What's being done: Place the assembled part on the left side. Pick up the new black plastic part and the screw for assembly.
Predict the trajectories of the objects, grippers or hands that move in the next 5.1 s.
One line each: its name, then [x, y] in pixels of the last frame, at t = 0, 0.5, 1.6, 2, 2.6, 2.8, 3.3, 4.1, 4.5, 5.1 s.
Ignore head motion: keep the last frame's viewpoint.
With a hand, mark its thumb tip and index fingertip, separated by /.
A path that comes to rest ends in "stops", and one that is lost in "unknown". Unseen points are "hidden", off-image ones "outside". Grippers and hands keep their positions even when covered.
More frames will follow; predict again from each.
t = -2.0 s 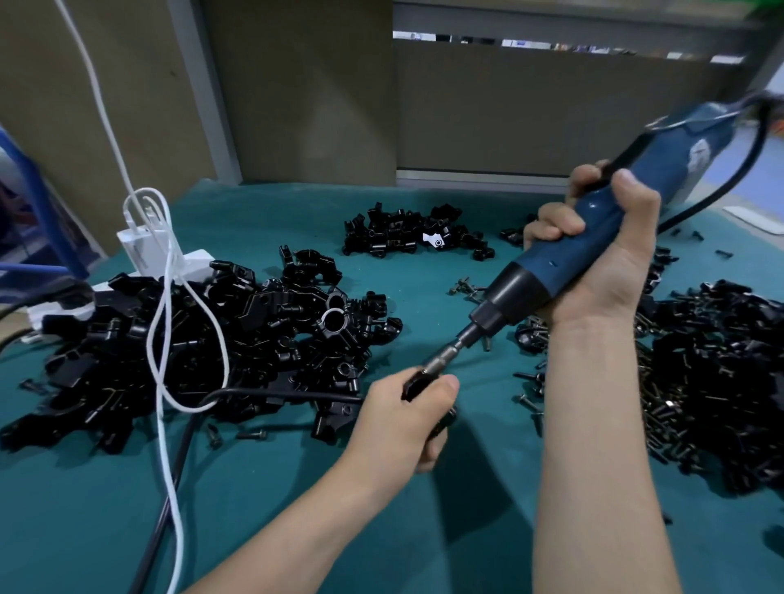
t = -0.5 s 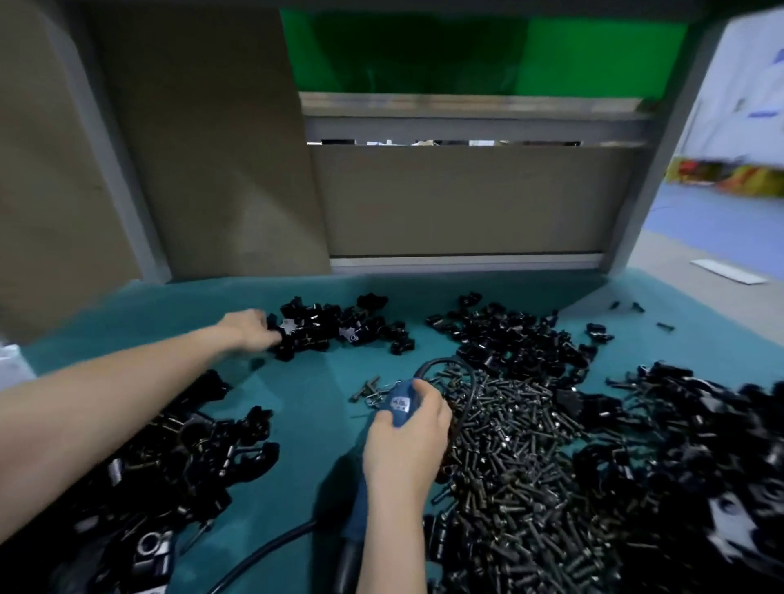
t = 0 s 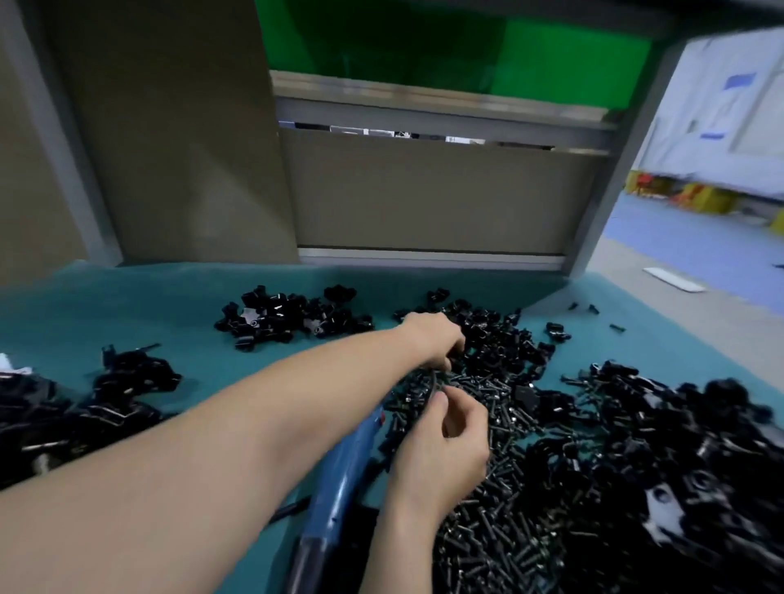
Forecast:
black plastic bracket: hidden hidden outside outside [176, 578] [206, 573] [206, 584] [210, 591] [210, 584] [216, 590]
small black plastic clamp piece: hidden hidden [198, 593] [222, 552] [217, 575] [222, 580] [232, 586] [248, 587] [246, 580] [250, 586]
left hand: [452, 364]/[460, 344] [475, 331]/[443, 327] outside/[183, 570] outside/[170, 585] outside/[203, 533] outside/[218, 558] outside/[215, 586] outside/[222, 573] outside/[220, 574] outside/[226, 581]

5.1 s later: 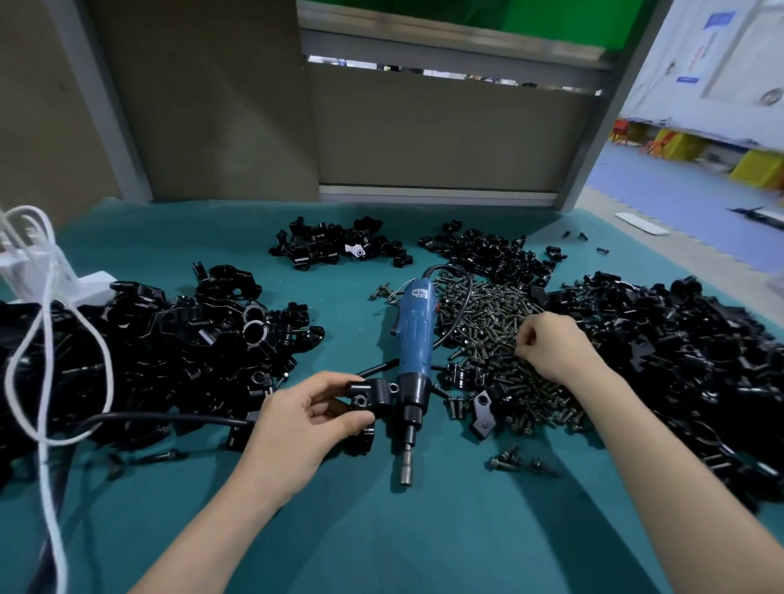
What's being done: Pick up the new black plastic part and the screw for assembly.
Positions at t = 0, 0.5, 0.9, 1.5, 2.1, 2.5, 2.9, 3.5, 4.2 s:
black plastic bracket: [360, 396] [363, 397] [364, 396] [353, 394] [354, 396] [357, 397] [358, 399] [362, 402] [341, 402]
small black plastic clamp piece: [382, 392] [384, 395] [386, 392] hidden hidden hidden [374, 397] [376, 397] [365, 397]
dark metal screw: hidden hidden [439, 341] [367, 387] [365, 389] [376, 391] [389, 403] [386, 393] hidden
right hand: [526, 348]/[520, 351] [498, 337]/[484, 337] [464, 346]/[444, 341] [373, 389]/[365, 382] [371, 403]/[377, 402] [380, 393]/[385, 390] [386, 409]/[388, 407] [380, 392]/[383, 389] [343, 402]/[359, 385]

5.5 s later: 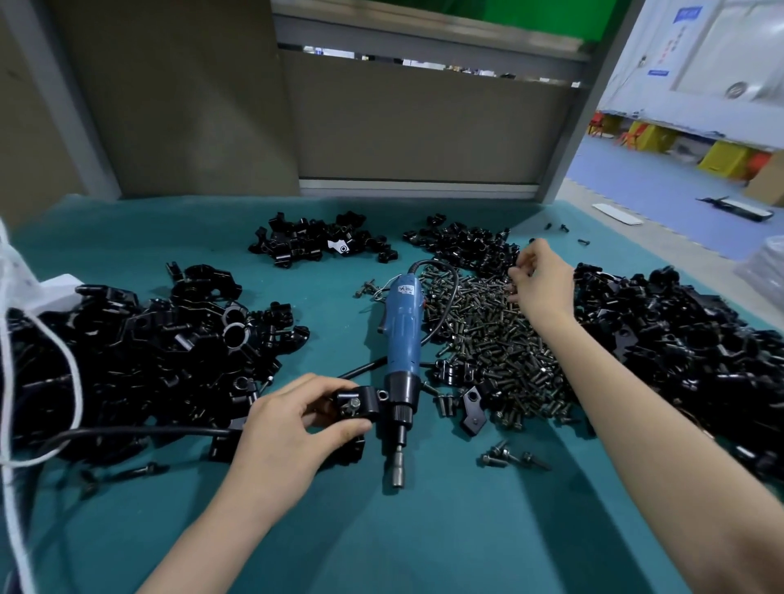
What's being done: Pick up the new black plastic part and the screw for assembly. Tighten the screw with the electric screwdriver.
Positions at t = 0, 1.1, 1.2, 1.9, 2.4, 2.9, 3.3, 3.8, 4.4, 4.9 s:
blue electric screwdriver: [403, 349] [403, 349] [403, 349] [403, 349] [403, 349] [403, 349] [403, 349] [396, 351] [431, 255] [439, 258]
black plastic bracket: [348, 404] [344, 403] [344, 404] [317, 418] [307, 422] [314, 430] [324, 433] [308, 400] stops
small black plastic clamp piece: [370, 400] [367, 401] [368, 401] [341, 390] [328, 389] [333, 398] [346, 410] [333, 403] hidden hidden
dark metal screw: [348, 408] [346, 399] [347, 400] [320, 384] [296, 370] [297, 373] [315, 378] [303, 374] [316, 388] [317, 387]
left hand: [368, 426]/[366, 396] [365, 421]/[357, 393] [365, 420]/[359, 391] [312, 356]/[354, 357] [315, 365]/[355, 376] [318, 362]/[359, 381] [339, 378]/[367, 384] [338, 377]/[332, 381] [339, 396]/[321, 398] [340, 397]/[322, 399]
right hand: [518, 270]/[519, 267] [362, 383]/[371, 386] [360, 379]/[362, 393] [331, 351]/[352, 373] [336, 362]/[346, 361] [331, 379]/[354, 377] [337, 380]/[369, 381] [370, 347]/[412, 342] [429, 194]/[421, 201] [432, 208]/[430, 222]

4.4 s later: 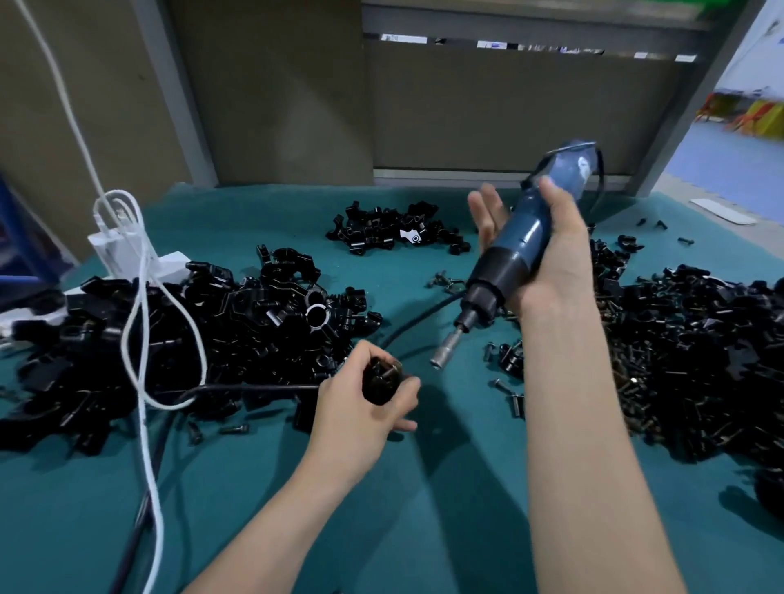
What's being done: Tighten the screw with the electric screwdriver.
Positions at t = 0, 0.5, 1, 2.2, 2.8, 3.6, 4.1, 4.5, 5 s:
blue electric screwdriver: [521, 245] [529, 249] [513, 247] [511, 238] [513, 233] [505, 234] [498, 236] [492, 236] [489, 230]
left hand: [412, 381]/[396, 382] [413, 383]/[396, 382] [414, 382]/[396, 380] [409, 381]/[386, 386] [418, 380]/[407, 370] [415, 381]/[394, 384] stops
right hand: [521, 181]/[509, 189] [521, 197]/[519, 212] [491, 207]/[500, 199] [485, 196]/[503, 193] [488, 191]/[499, 189] [480, 195]/[494, 194] [472, 197]/[485, 195] [465, 196]/[484, 193] [462, 193]/[468, 189]

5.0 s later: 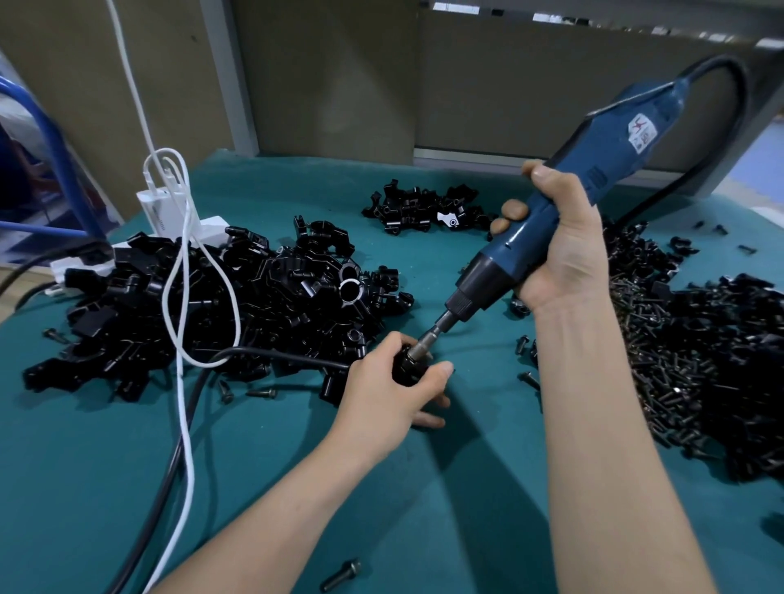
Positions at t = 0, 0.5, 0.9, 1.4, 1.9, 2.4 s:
blue electric screwdriver: [548, 214] [583, 228] [610, 237] [586, 228] [579, 225] [574, 226]
black plastic bracket: [407, 367] [425, 410] [405, 402] [408, 404] stops
small black plastic clamp piece: hidden [450, 410] [432, 395] stops
dark metal screw: hidden [468, 401] [449, 381] [448, 389] hidden hidden
left hand: [446, 366]/[428, 366] [467, 379]/[463, 385] [453, 371]/[445, 376] [449, 369]/[443, 379] [454, 376]/[443, 384] [449, 370]/[442, 384]
right hand: [520, 173]/[526, 170] [582, 176]/[585, 160] [620, 180]/[610, 175] [584, 173]/[577, 168] [573, 175]/[573, 173] [567, 177]/[570, 174]

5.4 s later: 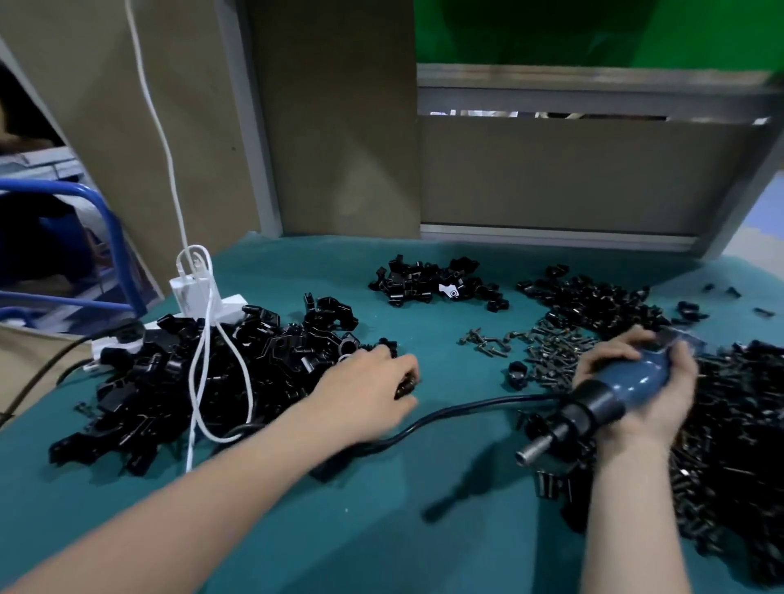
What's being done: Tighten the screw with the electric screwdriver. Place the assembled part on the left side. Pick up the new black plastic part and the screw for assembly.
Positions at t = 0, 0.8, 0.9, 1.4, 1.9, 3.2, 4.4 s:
blue electric screwdriver: [619, 389] [567, 407] [566, 403] [564, 406] [584, 431] [605, 435] [605, 435]
black plastic bracket: [403, 385] [329, 293] [334, 283] hidden hidden hidden hidden
black plastic bracket: hidden hidden hidden hidden hidden [532, 331] [447, 476]
small black plastic clamp piece: hidden hidden hidden hidden hidden [610, 269] [477, 461]
left hand: [419, 396]/[420, 379] [348, 296]/[332, 301] [353, 282]/[340, 292] [393, 291]/[387, 275] [446, 258]/[429, 275] [561, 294]/[552, 270] [476, 501]/[493, 468]
right hand: [676, 337]/[646, 330] [601, 326]/[571, 344] [602, 324]/[573, 341] [594, 328]/[564, 347] [626, 342]/[650, 362] [622, 262]/[605, 254] [456, 486]/[465, 460]

